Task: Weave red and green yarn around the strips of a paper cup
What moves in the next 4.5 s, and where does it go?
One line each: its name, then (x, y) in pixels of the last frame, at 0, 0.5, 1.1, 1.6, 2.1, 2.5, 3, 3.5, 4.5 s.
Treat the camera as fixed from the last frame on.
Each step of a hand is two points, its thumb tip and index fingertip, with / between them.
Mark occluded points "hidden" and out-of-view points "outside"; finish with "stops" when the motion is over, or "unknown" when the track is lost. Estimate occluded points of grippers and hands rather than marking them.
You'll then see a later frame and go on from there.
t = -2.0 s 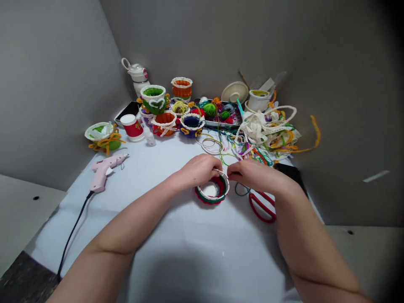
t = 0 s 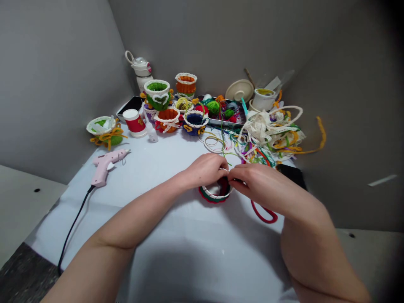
right hand: (234, 181)/(234, 188) (245, 182)/(245, 189) (243, 178)/(242, 185) (240, 177)/(238, 182) (235, 175)/(233, 180) (239, 175)/(239, 182) (232, 170)/(235, 177) (242, 175)/(239, 181) (234, 172)/(232, 178)

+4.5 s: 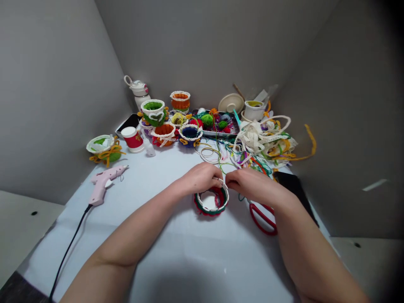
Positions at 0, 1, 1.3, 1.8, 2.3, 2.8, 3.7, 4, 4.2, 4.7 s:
red and green yarn-woven paper cup: (211, 199) (211, 198) (212, 198) (213, 197) (215, 197) (216, 199) stops
right hand: (230, 184)/(229, 190) (232, 182)/(232, 189) (227, 185)/(228, 191) (239, 189)/(236, 196) (237, 192)/(238, 198) (234, 186)/(234, 192) (237, 186)/(236, 192) (229, 182)/(231, 189) (232, 188)/(231, 194) (243, 188)/(242, 194)

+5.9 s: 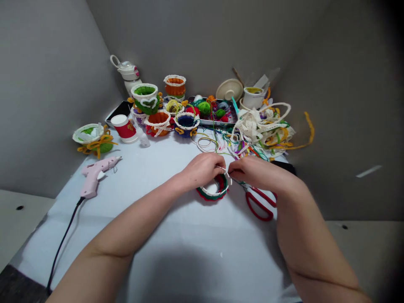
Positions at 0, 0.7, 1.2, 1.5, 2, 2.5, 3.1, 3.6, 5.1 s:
left hand: (223, 169)/(223, 173) (223, 169)/(223, 171) (219, 170)/(219, 172) (214, 171)/(215, 173) (218, 173)/(219, 175) (217, 171)/(215, 175) (216, 171)/(215, 174) (215, 172)/(217, 174) (219, 172)/(219, 176)
right hand: (234, 174)/(232, 180) (235, 176)/(232, 181) (238, 178)/(236, 184) (233, 174)/(229, 180) (233, 173)/(229, 178) (230, 175)/(231, 181) (237, 180)/(234, 185) (237, 181)/(237, 187) (230, 175)/(229, 181)

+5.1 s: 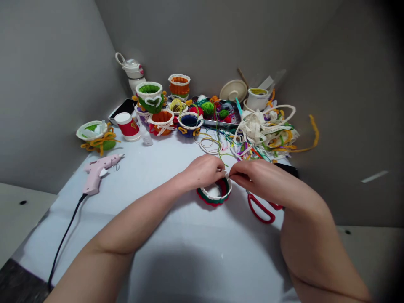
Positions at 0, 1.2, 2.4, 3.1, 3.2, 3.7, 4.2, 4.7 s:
left hand: (222, 173)/(222, 177) (210, 171)/(210, 176) (228, 175)/(226, 178) (223, 173)/(222, 177) (225, 173)/(224, 177) (226, 173)/(223, 176) (212, 170)/(214, 171) (222, 175)/(225, 178)
right hand: (234, 176)/(232, 183) (235, 178)/(235, 184) (237, 178)/(236, 185) (232, 178)/(230, 184) (234, 179)/(233, 186) (241, 183)/(241, 190) (232, 175)/(232, 181) (230, 173)/(228, 179)

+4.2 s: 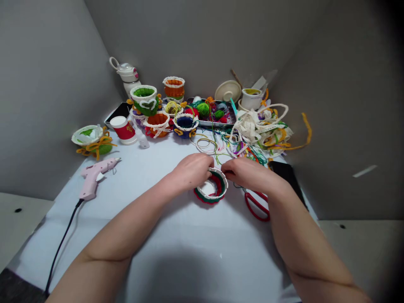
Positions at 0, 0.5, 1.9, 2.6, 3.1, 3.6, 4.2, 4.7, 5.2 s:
left hand: (207, 170)/(210, 171) (218, 175)/(221, 178) (221, 172)/(218, 174) (204, 170)/(206, 173) (219, 177)/(223, 177) (221, 172)/(220, 174) (222, 172)/(219, 174) (221, 172)/(219, 174) (210, 170)/(211, 170)
right hand: (228, 174)/(228, 181) (225, 173)/(224, 178) (237, 179)/(234, 185) (230, 175)/(230, 181) (226, 173)/(224, 178) (232, 175)/(232, 182) (232, 179)/(229, 186) (236, 182)/(237, 188) (228, 176)/(228, 182)

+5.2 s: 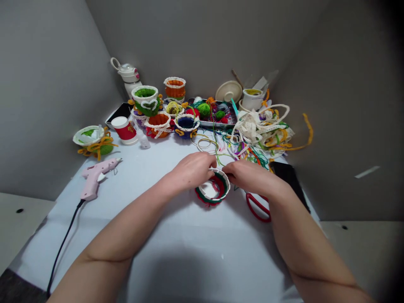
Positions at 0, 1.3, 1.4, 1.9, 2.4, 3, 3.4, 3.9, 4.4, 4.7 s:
left hand: (211, 170)/(213, 171) (223, 173)/(221, 176) (221, 172)/(220, 176) (224, 173)/(221, 176) (219, 172)/(219, 175) (219, 175)/(222, 176) (226, 174)/(224, 177) (221, 172)/(220, 176) stops
right hand: (229, 177)/(229, 182) (231, 172)/(231, 178) (229, 172)/(229, 177) (236, 179)/(232, 185) (238, 181)/(237, 187) (229, 176)/(228, 181) (233, 176)/(231, 182) (227, 173)/(228, 179) (239, 179)/(237, 186) (239, 181)/(237, 187)

